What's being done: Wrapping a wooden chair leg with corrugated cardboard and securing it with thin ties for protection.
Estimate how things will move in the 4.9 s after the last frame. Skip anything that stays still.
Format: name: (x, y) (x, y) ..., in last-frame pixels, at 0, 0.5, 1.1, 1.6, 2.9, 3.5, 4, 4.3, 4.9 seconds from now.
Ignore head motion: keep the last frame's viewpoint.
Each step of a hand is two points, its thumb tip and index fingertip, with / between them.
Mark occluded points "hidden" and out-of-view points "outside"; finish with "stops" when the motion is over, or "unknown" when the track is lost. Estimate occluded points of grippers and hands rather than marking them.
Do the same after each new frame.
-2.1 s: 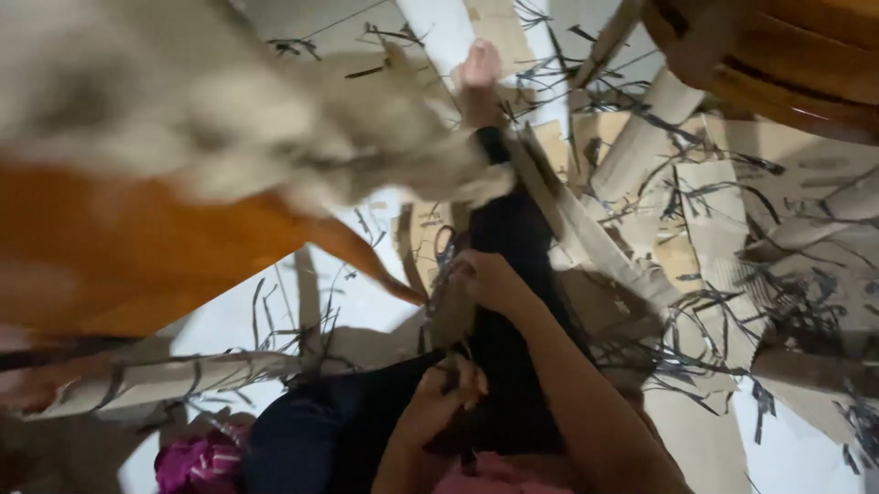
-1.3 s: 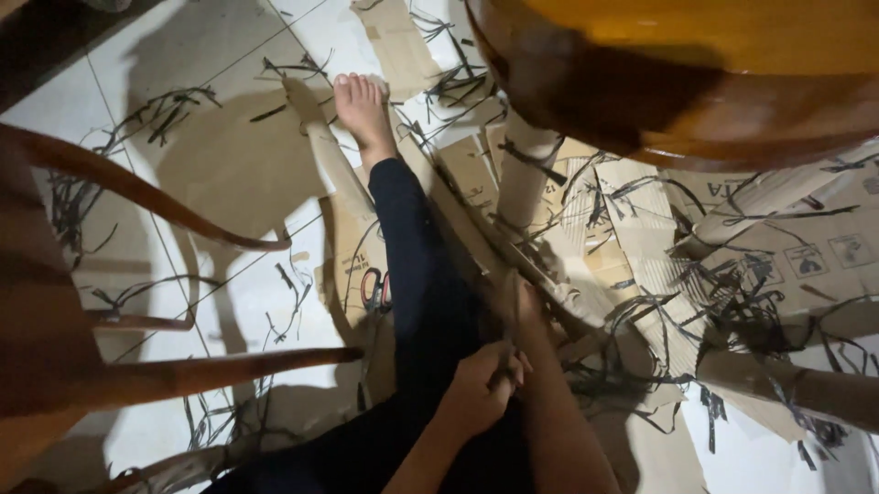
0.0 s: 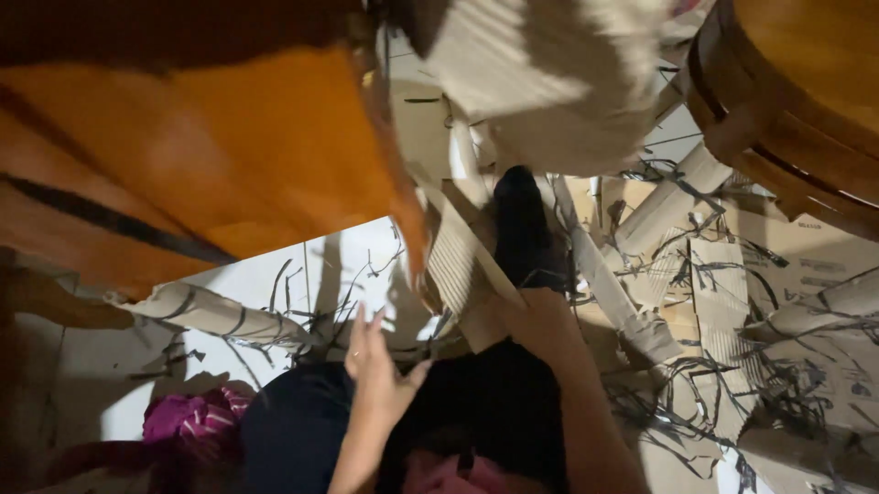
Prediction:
corrugated cardboard strip: (464, 268) (443, 331) (446, 344) (450, 288) (422, 232) (425, 230) (417, 242) (417, 257) (417, 267)
left hand: (426, 366)/(389, 313) (416, 355)/(421, 358) (403, 323)/(398, 326) (428, 314)/(416, 301) (423, 284)/(389, 248) (428, 258)/(394, 234) (415, 256)/(408, 242) (409, 256)/(400, 244) (408, 246)/(400, 219)
right hand: (492, 300)/(516, 333) (469, 321)/(504, 392) (463, 347)/(468, 298) (448, 312)/(438, 260) (439, 218)/(441, 210) (440, 221)/(454, 209) (433, 257)/(436, 225) (434, 247)/(421, 220) (434, 236)/(423, 222)

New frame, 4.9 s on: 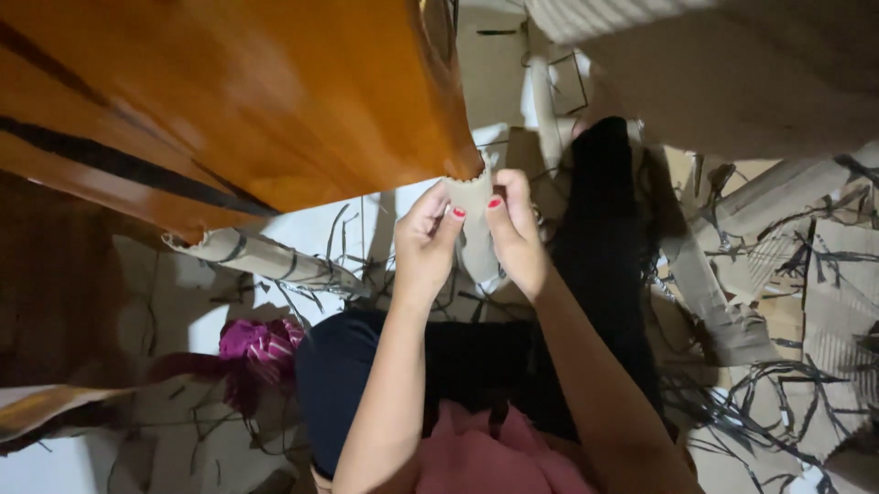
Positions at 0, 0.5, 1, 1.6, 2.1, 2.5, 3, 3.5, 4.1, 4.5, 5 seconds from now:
corrugated cardboard strip: (475, 226) (478, 216) (478, 210) (476, 226) (476, 228) (474, 228) (473, 231) (470, 221) (470, 216) (474, 206) (474, 206)
thin black tie: hidden hidden (487, 287) (512, 230) (509, 162) (482, 178) (476, 208) (466, 219) (465, 237) (486, 227) (486, 222)
left hand: (467, 203)/(462, 170) (459, 200)/(453, 170) (462, 201)/(449, 172) (455, 205)/(446, 176) (458, 206)/(439, 175) (459, 207)/(442, 166) (464, 204)/(446, 178) (465, 206)/(451, 201) (451, 254)/(463, 261) (467, 229)/(493, 229) (472, 235)/(504, 228)
right hand: (497, 192)/(486, 174) (486, 294)/(496, 277) (496, 292)/(497, 286) (545, 210)/(541, 206) (554, 164)/(559, 155) (508, 172)/(502, 160) (503, 206)/(485, 202) (480, 225)/(469, 232) (490, 244)/(473, 245) (501, 249)/(476, 237) (511, 255)/(496, 249)

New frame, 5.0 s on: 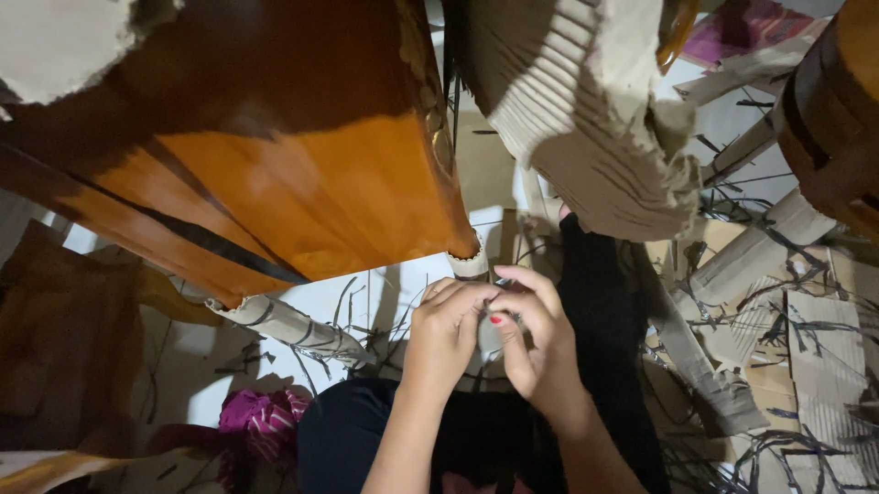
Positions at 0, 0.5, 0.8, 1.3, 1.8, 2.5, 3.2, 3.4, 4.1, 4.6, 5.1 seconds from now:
thin black tie: (483, 288) (496, 298) (498, 298) (496, 298) (487, 291) (493, 290) (488, 290) (490, 291) (500, 298) (494, 289) (493, 293)
left hand: (472, 300)/(499, 293) (470, 304)/(498, 302) (486, 296)/(501, 301) (488, 298)/(501, 303) (484, 306)/(503, 304) (486, 307)/(506, 307) (489, 306)/(504, 310) (489, 304)/(502, 308) (502, 309)/(509, 320) (454, 305)/(462, 317) (491, 334)/(482, 301)
right hand: (505, 316)/(493, 311) (514, 303)/(518, 263) (508, 296)/(507, 294) (504, 299)/(499, 300) (496, 305)/(491, 292) (508, 306)/(497, 301) (505, 286)/(493, 296) (512, 288)/(500, 298) (515, 288)/(500, 304) (531, 289)/(520, 326) (510, 296)/(491, 306)

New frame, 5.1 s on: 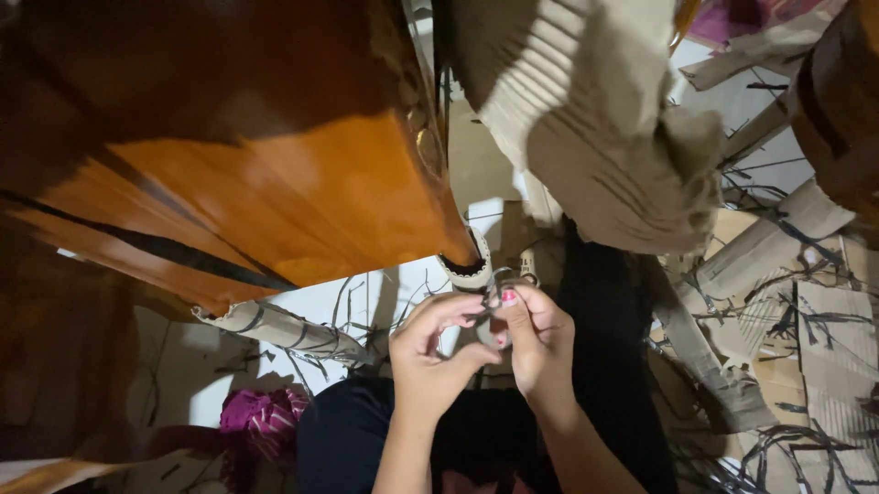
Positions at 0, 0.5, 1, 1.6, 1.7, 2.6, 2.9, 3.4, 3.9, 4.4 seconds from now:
thin black tie: (490, 294) (482, 296) (481, 280) (486, 282) (483, 283) (476, 285) (457, 292) (467, 276) (465, 284) (454, 275)
left hand: (489, 336)/(479, 303) (440, 301)/(455, 299) (429, 277)/(436, 285) (459, 299)/(467, 312) (469, 300)/(472, 314) (463, 290)/(480, 291) (462, 290)/(475, 286) (466, 283)/(460, 271) (464, 299)/(451, 285) (463, 296)/(445, 275)
right hand: (508, 296)/(490, 307) (519, 295)/(502, 316) (548, 248)/(549, 261) (497, 291)/(497, 284) (497, 284)/(496, 287) (493, 308)/(500, 263) (500, 290)/(482, 289) (506, 280)/(482, 280) (496, 282)/(477, 280) (478, 293)/(472, 298)

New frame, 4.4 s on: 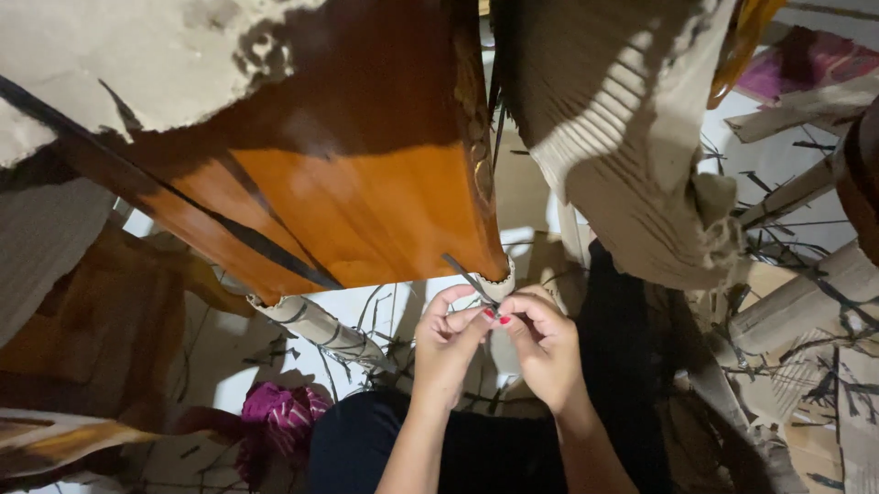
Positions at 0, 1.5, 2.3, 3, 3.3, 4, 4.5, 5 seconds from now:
thin black tie: hidden hidden (477, 390) (482, 379) (494, 364) (507, 294) (472, 313) (500, 340)
left hand: (491, 316)/(476, 294) (489, 316)/(489, 316) (441, 369)/(435, 368) (480, 388)/(477, 376) (459, 356)/(465, 352) (478, 310)/(470, 284) (454, 331)/(466, 330) (496, 357)/(504, 365)
right hand: (506, 314)/(500, 318) (509, 308)/(503, 305) (507, 396)/(513, 387) (502, 384)/(500, 383) (530, 369)/(529, 371) (531, 298)/(528, 303) (526, 312)/(523, 310) (525, 332)/(523, 337)

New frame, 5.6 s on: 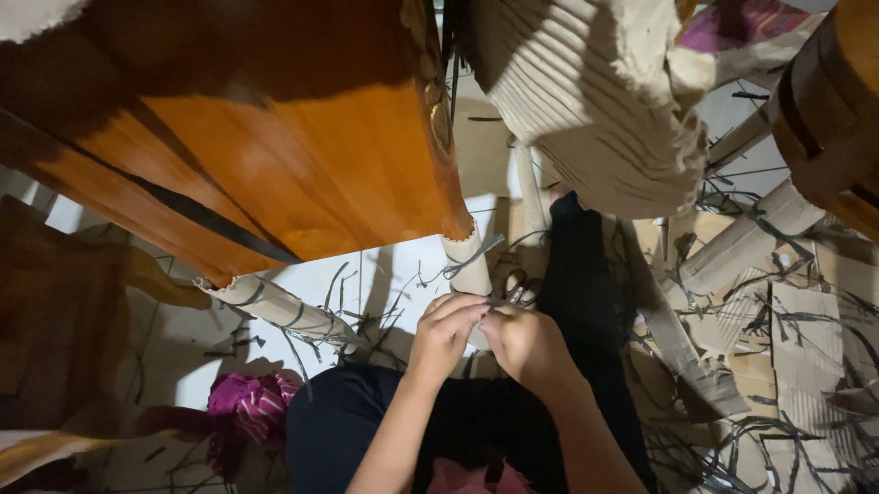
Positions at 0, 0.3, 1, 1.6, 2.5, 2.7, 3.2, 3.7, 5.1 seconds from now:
thin black tie: (483, 306) (470, 316) (454, 295) (462, 311) (460, 311) (459, 311) (463, 310) (462, 313) (464, 299)
left hand: (477, 311)/(488, 311) (472, 311)/(480, 311) (458, 298)/(440, 272) (451, 312)/(438, 272) (461, 317)/(462, 314) (458, 315)/(460, 314) (437, 319)/(446, 323) (429, 313)/(436, 316) (466, 301)/(466, 298)
right hand: (485, 324)/(496, 337) (478, 319)/(476, 314) (472, 307)/(466, 312) (471, 314)/(471, 324) (468, 317)/(465, 320) (468, 317)/(464, 319) (475, 313)/(471, 316) (473, 315)/(467, 317) (486, 306)/(483, 307)

